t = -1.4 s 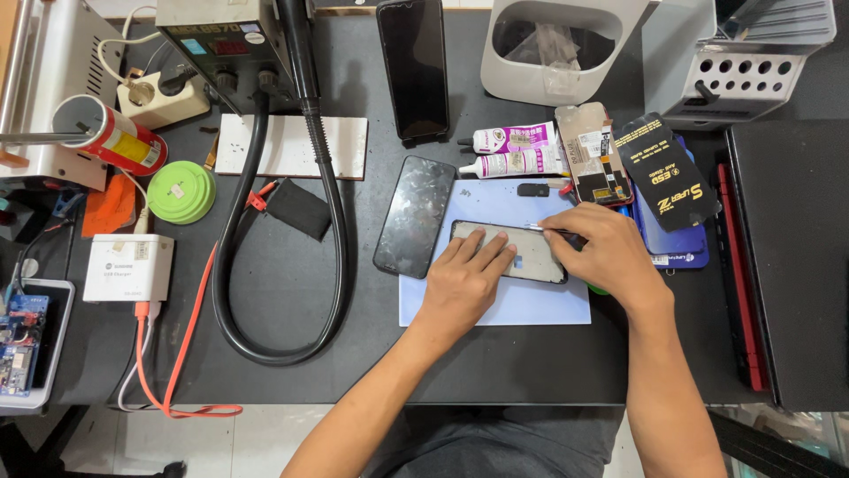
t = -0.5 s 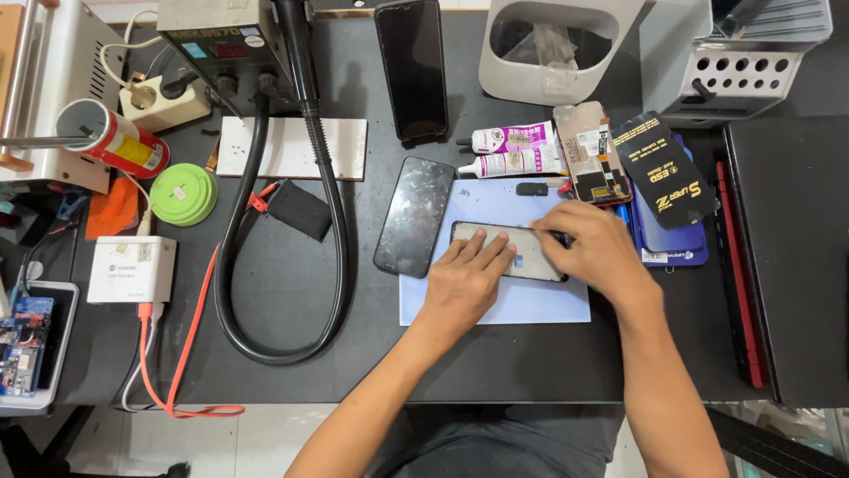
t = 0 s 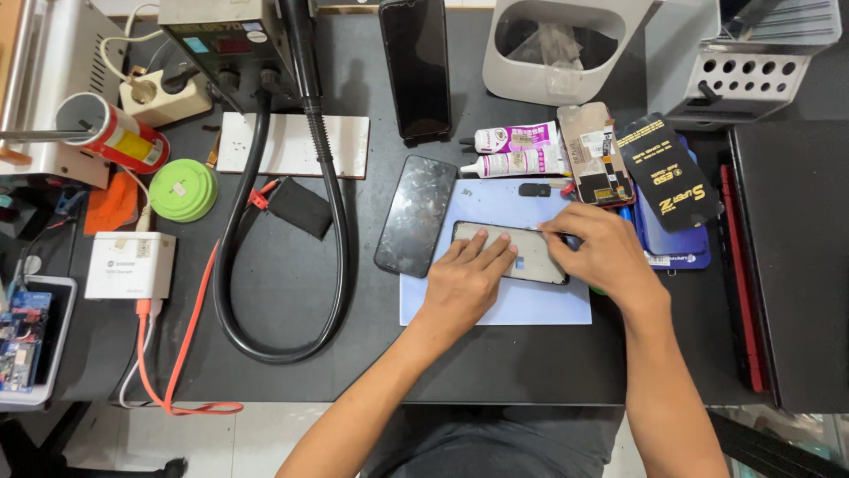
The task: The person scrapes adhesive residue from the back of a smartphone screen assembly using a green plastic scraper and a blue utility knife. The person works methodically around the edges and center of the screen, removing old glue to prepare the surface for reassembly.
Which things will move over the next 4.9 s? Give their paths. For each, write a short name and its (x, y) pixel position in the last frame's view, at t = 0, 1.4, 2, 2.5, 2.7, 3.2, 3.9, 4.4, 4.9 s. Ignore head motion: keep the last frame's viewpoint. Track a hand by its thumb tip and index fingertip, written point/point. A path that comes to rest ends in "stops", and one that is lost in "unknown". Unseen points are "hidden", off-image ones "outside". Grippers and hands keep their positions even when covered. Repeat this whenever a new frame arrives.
metal tweezers: (564, 236) (560, 238) (556, 238) (562, 239) (544, 241) (544, 239) (538, 239) stops
right hand: (544, 233)/(544, 225) (543, 236)/(540, 228) (539, 237)/(537, 228) (544, 236)/(543, 227) (528, 234)/(525, 228) (526, 233)/(522, 226) (518, 233)/(515, 226) (522, 235)/(517, 226) (523, 230)/(519, 220)

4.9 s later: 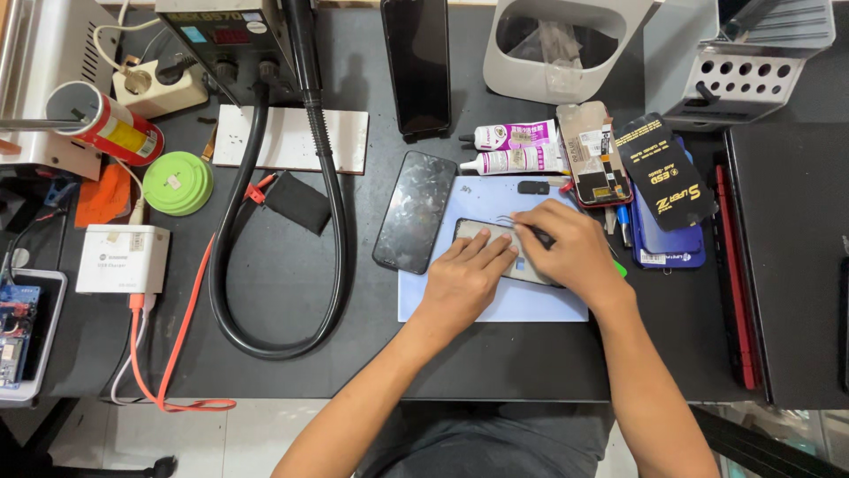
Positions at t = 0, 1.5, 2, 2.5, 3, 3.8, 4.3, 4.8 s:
metal tweezers: (536, 231) (536, 234) (529, 240) (533, 240) (525, 240) (519, 223) (533, 215) (517, 231)
left hand: (493, 265)/(510, 248) (493, 268)/(498, 262) stops
right hand: (520, 228)/(516, 218) (519, 234)/(521, 226) (510, 230)/(508, 227) (512, 230)/(518, 230) (508, 231)/(507, 225) (490, 228)/(505, 214) (506, 230)/(523, 219) (500, 233)/(500, 224)

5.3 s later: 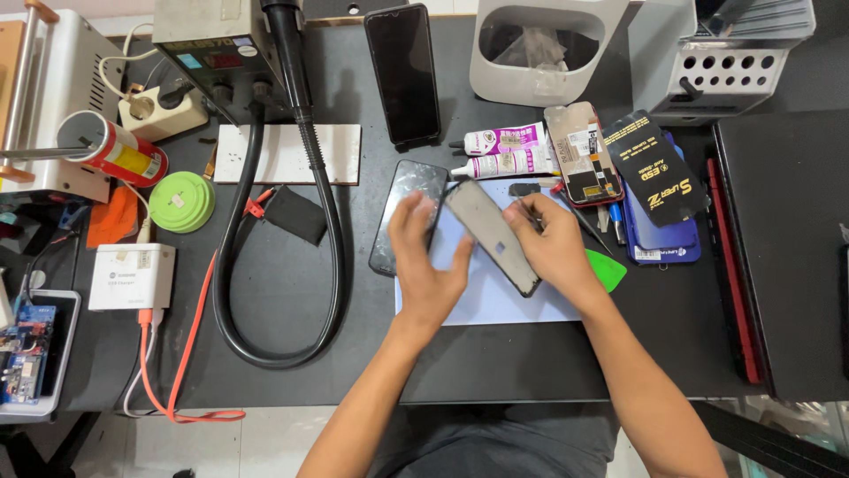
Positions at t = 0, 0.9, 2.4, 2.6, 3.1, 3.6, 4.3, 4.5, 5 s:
grey phone frame with black rim: (492, 238) (463, 233) (465, 238) (466, 239) (466, 243) (473, 256) (477, 258) (477, 257) (468, 253)
metal tweezers: (533, 219) (550, 218) (549, 233) (549, 233) hidden hidden hidden hidden hidden
blue utility knife: (616, 216) (616, 216) (631, 236) (621, 221) (555, 202) (549, 217) (558, 210) (549, 219) (567, 204)
left hand: (466, 235)/(426, 201) (455, 192)/(454, 171) (455, 193)/(459, 171) (460, 190)/(469, 184) (458, 190)/(468, 181) (468, 192)/(484, 198) (476, 197)/(491, 200) (480, 197)/(491, 199) (453, 188)/(480, 191)
right hand: (507, 212)/(510, 214) (532, 225)/(549, 201) (643, 261)/(657, 270) (642, 235)/(627, 249) (536, 206)/(532, 201) (520, 214)/(522, 211) (533, 203)/(540, 191) (526, 213)/(531, 205) (543, 206)/(537, 191)

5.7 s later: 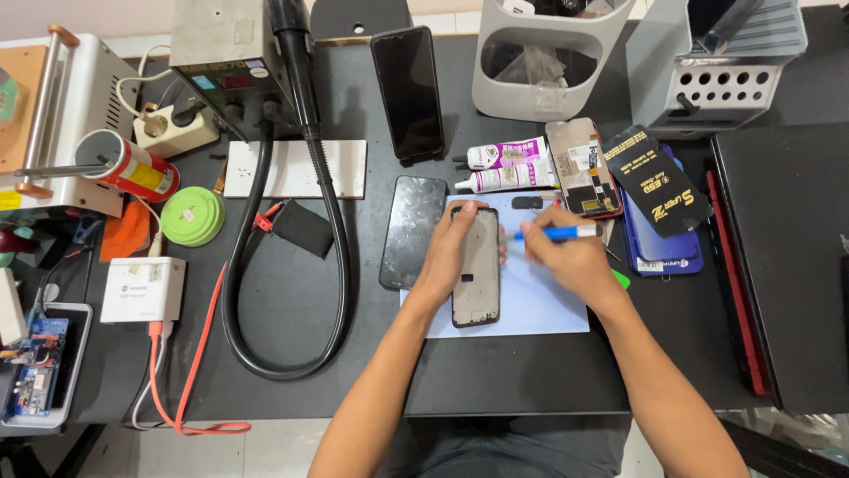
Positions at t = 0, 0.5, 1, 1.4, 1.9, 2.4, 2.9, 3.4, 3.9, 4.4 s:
blue utility knife: (554, 234) (538, 245) (548, 233) (553, 232) (552, 237) (550, 235) (548, 232) (564, 227) (530, 230) (514, 226)
right hand: (522, 231)/(528, 240) (512, 242)/(519, 253) (525, 236)/(528, 240) (527, 235)/(527, 237) (527, 239)/(530, 249) (524, 238)/(525, 246) (523, 229)/(523, 231) (547, 204)/(540, 226) (495, 234)/(503, 226) (502, 227)/(509, 225)

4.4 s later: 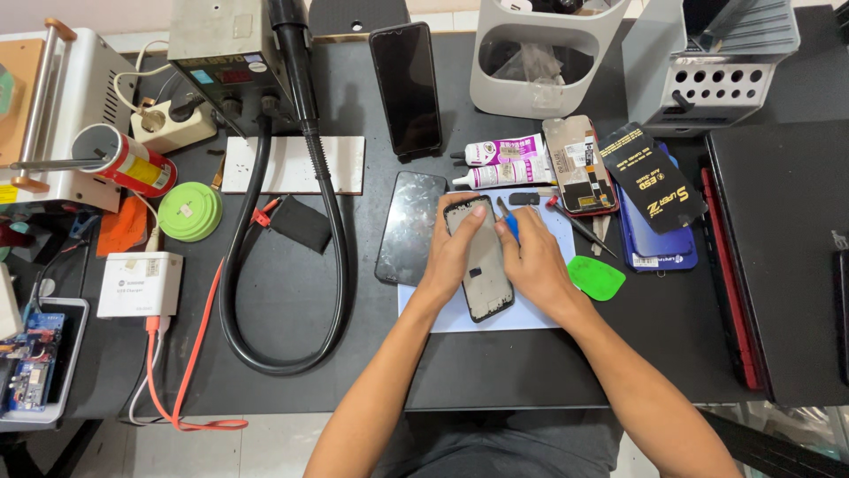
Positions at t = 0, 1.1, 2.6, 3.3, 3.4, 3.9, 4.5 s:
blue utility knife: (511, 223) (515, 223) (531, 221) (539, 214) (551, 220) (544, 214) (534, 218)
left hand: (478, 209)/(474, 198) (481, 212)/(477, 200) (467, 204)/(478, 202) (467, 203)/(480, 203) (458, 198)/(480, 202) (451, 195)/(486, 206) (466, 200)/(487, 210)
right hand: (499, 224)/(506, 222) (500, 224)/(507, 220) (513, 217)/(518, 215) (519, 210)/(520, 217) (544, 200)/(531, 211) (533, 214)/(531, 208) (510, 226)/(511, 226)

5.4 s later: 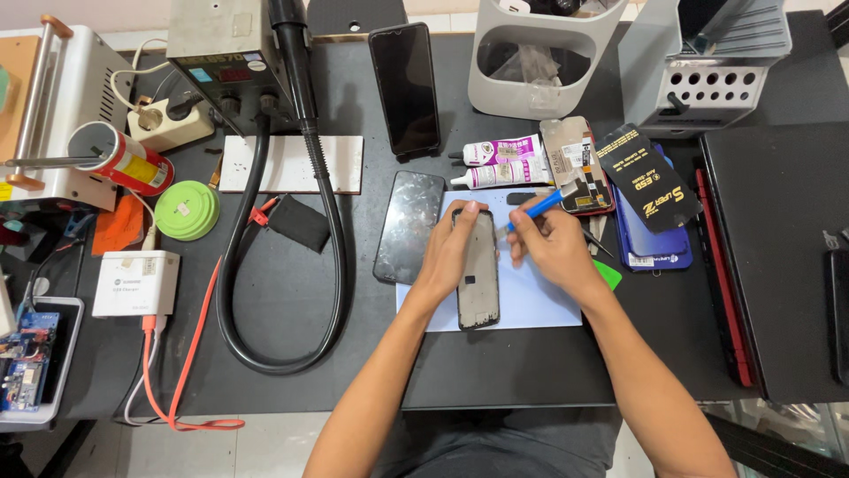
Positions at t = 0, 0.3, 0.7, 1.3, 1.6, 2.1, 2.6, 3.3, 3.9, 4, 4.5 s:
blue utility knife: (539, 208) (534, 209) (535, 215) (531, 227) (535, 236) (535, 232) (539, 232) (544, 231) (551, 216) (550, 218) (516, 227)
left hand: (471, 204)/(486, 216) (473, 208)/(485, 217) (473, 203)/(483, 209) (463, 199)/(475, 201) (465, 202)/(475, 204) (466, 201)/(473, 203) (466, 202)/(473, 200) (472, 209)/(476, 203) (471, 207)/(475, 200) stops
right hand: (512, 216)/(512, 218) (512, 214)/(511, 215) (509, 224)/(509, 226) (511, 240)/(513, 244) (508, 243)/(513, 245) (509, 240)/(511, 241) (510, 243)/(514, 247) (516, 242)/(518, 244) (529, 215)/(520, 222) (531, 212)/(525, 226) (492, 234)/(500, 232)

